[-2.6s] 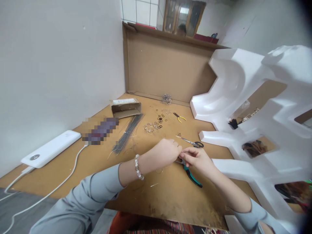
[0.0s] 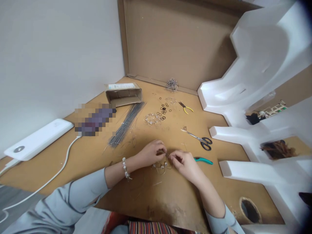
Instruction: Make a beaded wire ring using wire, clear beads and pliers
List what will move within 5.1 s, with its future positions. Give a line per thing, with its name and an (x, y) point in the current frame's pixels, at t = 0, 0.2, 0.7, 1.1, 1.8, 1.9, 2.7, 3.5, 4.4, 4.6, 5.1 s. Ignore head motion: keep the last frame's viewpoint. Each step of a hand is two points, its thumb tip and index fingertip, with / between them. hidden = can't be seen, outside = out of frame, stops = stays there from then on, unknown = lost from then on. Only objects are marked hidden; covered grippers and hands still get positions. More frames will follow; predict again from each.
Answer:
beaded wire ring: (160, 164) (161, 164) (164, 165) (165, 165) (166, 164) (166, 163) (165, 162) (165, 164) (167, 161) (167, 162) (167, 165)
left hand: (162, 154)/(166, 154) (162, 154)/(168, 153) (168, 157)/(170, 154) (164, 158)/(167, 154) (160, 156)/(169, 149) (160, 155)/(169, 150) (168, 156)/(169, 147) (166, 155)/(168, 153) (169, 156)/(172, 152) (169, 150)/(174, 144) (178, 154)/(175, 151)
right hand: (172, 157)/(170, 162) (173, 158)/(170, 162) (174, 157)/(172, 160) (176, 157)/(173, 161) (177, 161)/(175, 166) (177, 159)/(175, 164) (177, 155)/(173, 156) (174, 157)/(171, 160) (176, 154)/(174, 159) (176, 154)/(175, 161) (176, 152)/(175, 157)

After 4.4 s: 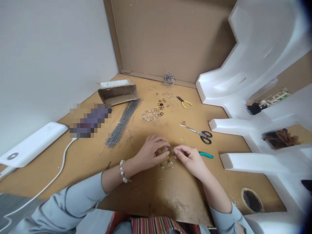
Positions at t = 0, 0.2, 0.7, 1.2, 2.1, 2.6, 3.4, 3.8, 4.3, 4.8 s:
beaded wire ring: (166, 158) (166, 159) (167, 162) (168, 160) (172, 154) (172, 155) (174, 154) (171, 156) stops
left hand: (168, 153)/(170, 148) (167, 146)/(172, 141) (176, 151)/(173, 148) (176, 146)/(174, 146) (175, 143)/(173, 143) (175, 147)/(174, 151) (172, 150)/(171, 154) (175, 145)/(174, 146) (175, 147)/(174, 147) (176, 145)/(174, 144)
right hand: (175, 151)/(173, 156) (175, 151)/(174, 157) (175, 149)/(174, 153) (178, 147)/(177, 147) (181, 152)/(177, 150) (181, 152)/(177, 150) (182, 152)/(177, 149) (181, 153)/(176, 152) (181, 154)/(177, 156) (180, 154)/(176, 153)

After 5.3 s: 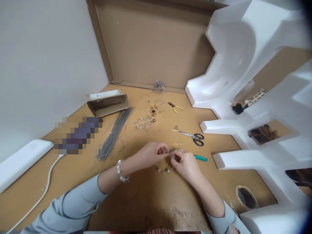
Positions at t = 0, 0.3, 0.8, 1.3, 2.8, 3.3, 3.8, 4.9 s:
teal-handled needle-nose pliers: (196, 157) (196, 157) (196, 157) (196, 157) (196, 167) (190, 165) (190, 167) (193, 174)
left hand: (167, 154)/(168, 154) (167, 153)/(166, 156) (167, 149)/(167, 154) (168, 150)/(168, 153) (168, 150)/(168, 153) (170, 153)/(170, 156) (171, 156)/(172, 159) (170, 156)/(170, 159)
right hand: (173, 158)/(170, 159) (173, 159)/(169, 161) (170, 157)/(171, 156) (168, 158)/(171, 155) (204, 175)/(195, 164) (198, 171)/(193, 161) (200, 170)/(195, 164) (204, 180)/(195, 169)

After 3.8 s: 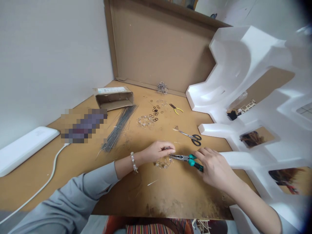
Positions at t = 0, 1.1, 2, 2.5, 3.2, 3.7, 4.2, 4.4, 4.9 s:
beaded wire ring: (163, 160) (166, 161) (167, 160) (164, 163) (166, 159) (164, 167) stops
left hand: (174, 151)/(174, 154) (174, 150)/(173, 154) (175, 150)/(172, 153) (175, 150)/(172, 153) (165, 138)/(165, 140) (162, 160)/(159, 156) (161, 160)/(163, 156) (161, 160)/(164, 157) (158, 163)/(165, 158)
right hand: (199, 164)/(194, 159) (202, 173)/(193, 164) (190, 165)/(192, 157) (172, 149)/(175, 151) (171, 151)/(172, 153) (169, 154)/(168, 156) (168, 156)/(167, 159) stops

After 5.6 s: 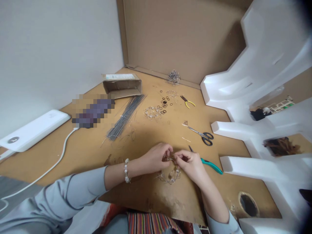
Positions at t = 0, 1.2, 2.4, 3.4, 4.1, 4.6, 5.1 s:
beaded wire ring: (169, 171) (169, 168) (172, 164) (170, 166) (167, 161) (167, 165) (166, 169)
teal-handled needle-nose pliers: (204, 161) (204, 161) (204, 161) (198, 166) (192, 172) (206, 169) (199, 173)
left hand: (167, 161)/(172, 156) (169, 155)/(169, 155) (172, 151)/(171, 155) (173, 151)/(168, 157) (169, 147)/(167, 152) (171, 150)/(167, 156) (172, 152)/(169, 158)
right hand: (175, 156)/(173, 160) (177, 155)/(174, 159) (181, 153)/(180, 156) (205, 175)/(201, 159) (203, 181)/(196, 163) (223, 176)/(208, 158) (219, 181)/(201, 161)

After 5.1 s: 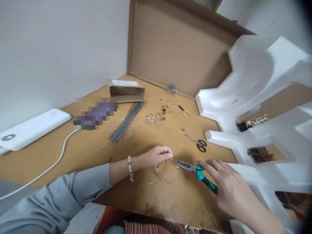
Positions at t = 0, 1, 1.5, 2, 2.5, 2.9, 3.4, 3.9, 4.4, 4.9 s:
teal-handled needle-nose pliers: (199, 172) (193, 170) (196, 171) (194, 171) (195, 173) (196, 173) (196, 173) (200, 167) (194, 168) (199, 167)
left hand: (173, 156)/(170, 161) (172, 154)/(169, 161) (172, 156)/(169, 162) (172, 156)/(169, 162) (173, 157)/(169, 163) (173, 157)/(169, 163) (172, 156)/(170, 162) (171, 152)/(167, 158) (173, 157)/(168, 160) (166, 158)/(169, 156)
right hand: (213, 181)/(198, 164) (213, 179)/(196, 163) (211, 180)/(196, 164) (213, 179)/(196, 164) (218, 185)/(198, 166) (219, 188)/(199, 169) (215, 186)/(198, 168) (202, 173)/(202, 165) (185, 169)/(184, 163) (176, 164)/(173, 163)

